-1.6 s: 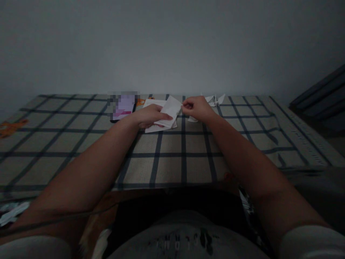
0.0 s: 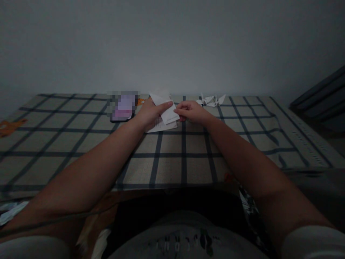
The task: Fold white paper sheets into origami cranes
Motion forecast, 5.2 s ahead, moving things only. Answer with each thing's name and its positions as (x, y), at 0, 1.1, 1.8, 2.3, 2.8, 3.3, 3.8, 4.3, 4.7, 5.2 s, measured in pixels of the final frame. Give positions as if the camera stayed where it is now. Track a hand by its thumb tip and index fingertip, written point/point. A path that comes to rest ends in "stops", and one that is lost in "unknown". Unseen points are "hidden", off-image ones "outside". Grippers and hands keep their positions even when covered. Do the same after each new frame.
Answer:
white printed paper sheet: (166, 109) (168, 109) (165, 105) (169, 110) (166, 107) (165, 109) (170, 106) (172, 108) (173, 109) (174, 112)
left hand: (174, 104)/(170, 101) (174, 104)/(169, 103) (169, 98)/(166, 98) (174, 105)/(172, 104) (169, 103)/(169, 100) (171, 107)/(172, 105) (169, 95)/(178, 105) (175, 113)/(178, 110) (174, 105)/(171, 106) (174, 109)/(169, 111)
right hand: (173, 112)/(177, 114) (177, 111)/(180, 116) (179, 113)/(183, 119) (176, 111)/(181, 117) (175, 111)/(172, 101) (172, 117)/(170, 116) (174, 105)/(180, 111) (173, 104)/(178, 107) (175, 106)/(179, 110) (175, 107)/(178, 110)

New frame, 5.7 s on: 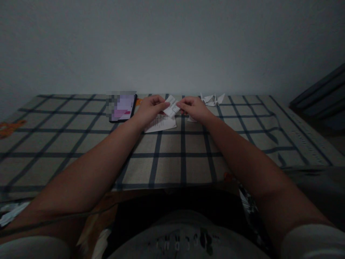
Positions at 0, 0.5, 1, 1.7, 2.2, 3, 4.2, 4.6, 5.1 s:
white printed paper sheet: (171, 106) (171, 110) (171, 109) (176, 113) (175, 115) (174, 115) (170, 115) stops
left hand: (170, 105)/(165, 107) (171, 103)/(169, 106) (172, 101)/(169, 104) (175, 107)/(171, 110) (175, 110)/(170, 112) (175, 110)/(170, 112) (171, 108)/(167, 111) (173, 106)/(171, 112) (173, 104)/(171, 111)

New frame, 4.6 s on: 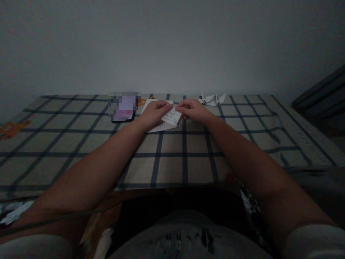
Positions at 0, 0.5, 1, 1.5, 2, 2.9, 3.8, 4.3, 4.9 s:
white printed paper sheet: (172, 116) (171, 115) (172, 113) (175, 114) (176, 116) (172, 113) (170, 110) stops
left hand: (175, 106)/(172, 112) (175, 104)/(172, 111) (173, 102)/(171, 109) (175, 107)/(173, 112) (175, 108)/(174, 110) (169, 104)/(167, 106) (167, 103)/(164, 104) (167, 102)/(168, 105) (166, 99)/(171, 103)
right hand: (175, 110)/(176, 111) (175, 110)/(179, 113) (176, 107)/(178, 111) (178, 107)/(179, 109) (177, 109)/(178, 110) (180, 108)/(181, 108) (180, 106)/(181, 106) (176, 110)/(173, 103) (175, 105)/(174, 106)

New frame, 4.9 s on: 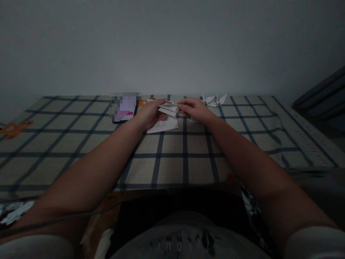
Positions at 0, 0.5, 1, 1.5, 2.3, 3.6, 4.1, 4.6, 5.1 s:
white printed paper sheet: (169, 109) (171, 109) (174, 106) (178, 107) (176, 111) (182, 99) (182, 99) (181, 100) (172, 94)
left hand: (166, 99)/(171, 103) (165, 101)/(172, 102) (168, 100)/(173, 103) (173, 101)/(175, 105) (173, 107)/(176, 105) (170, 107)/(172, 97) (170, 108)/(172, 98) (170, 105)/(171, 100) (162, 95)/(162, 97)
right hand: (176, 106)/(175, 106) (177, 102)/(181, 108) (178, 99)/(182, 108) (176, 105)/(182, 112) (177, 105)/(177, 109) (189, 94)/(189, 99) (190, 93)/(190, 99) (187, 95)/(188, 100) (179, 103)/(179, 106)

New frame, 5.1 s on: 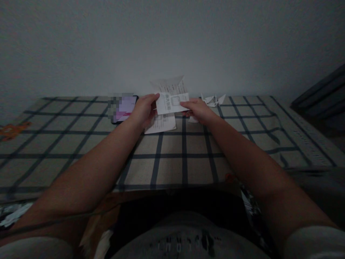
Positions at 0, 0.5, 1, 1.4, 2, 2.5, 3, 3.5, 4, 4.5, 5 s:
white printed paper sheet: (171, 95) (172, 96) (172, 97) (170, 95) (174, 93) (175, 98) (177, 100) (174, 97) (174, 102) (176, 99) (174, 98)
left hand: (161, 95)/(161, 98) (163, 100)/(159, 102) (160, 101)/(157, 92) (158, 99)/(156, 90) (166, 98)/(161, 101) (168, 101)/(163, 102) (168, 106)/(167, 103) (164, 103)/(162, 100) (169, 106)/(164, 89) (172, 102)/(165, 104) (170, 101)/(164, 103)
right hand: (178, 103)/(178, 106) (182, 97)/(187, 92) (186, 102)/(180, 97) (183, 101)/(179, 97) (182, 95)/(185, 101) (177, 104)/(179, 105) (177, 108)/(175, 104) (182, 106)/(178, 94) (178, 108)/(174, 101) (177, 103)/(180, 104) (176, 106)/(178, 100)

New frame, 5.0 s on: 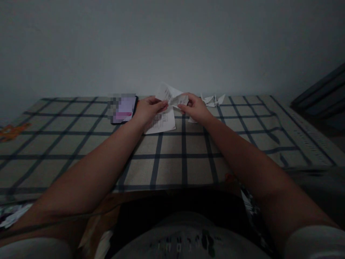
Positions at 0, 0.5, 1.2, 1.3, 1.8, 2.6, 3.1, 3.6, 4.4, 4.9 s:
white printed paper sheet: (174, 98) (173, 99) (172, 98) (172, 98) (173, 102) (173, 109) (173, 111) (174, 113) (175, 115) (177, 115)
left hand: (169, 102)/(164, 103) (169, 106)/(167, 103) (170, 109)/(166, 98) (170, 108)/(166, 98) (170, 107)/(171, 104) (174, 107)/(170, 108) (172, 107)/(171, 105) (173, 110)/(169, 104) (172, 108)/(173, 102) (173, 110)/(175, 100)
right hand: (176, 106)/(177, 100) (176, 107)/(176, 98) (176, 106)/(176, 94) (176, 104)/(178, 90) (176, 103)/(178, 98) (174, 105)/(175, 107) (174, 107)/(175, 110) (175, 106)/(177, 108) stops

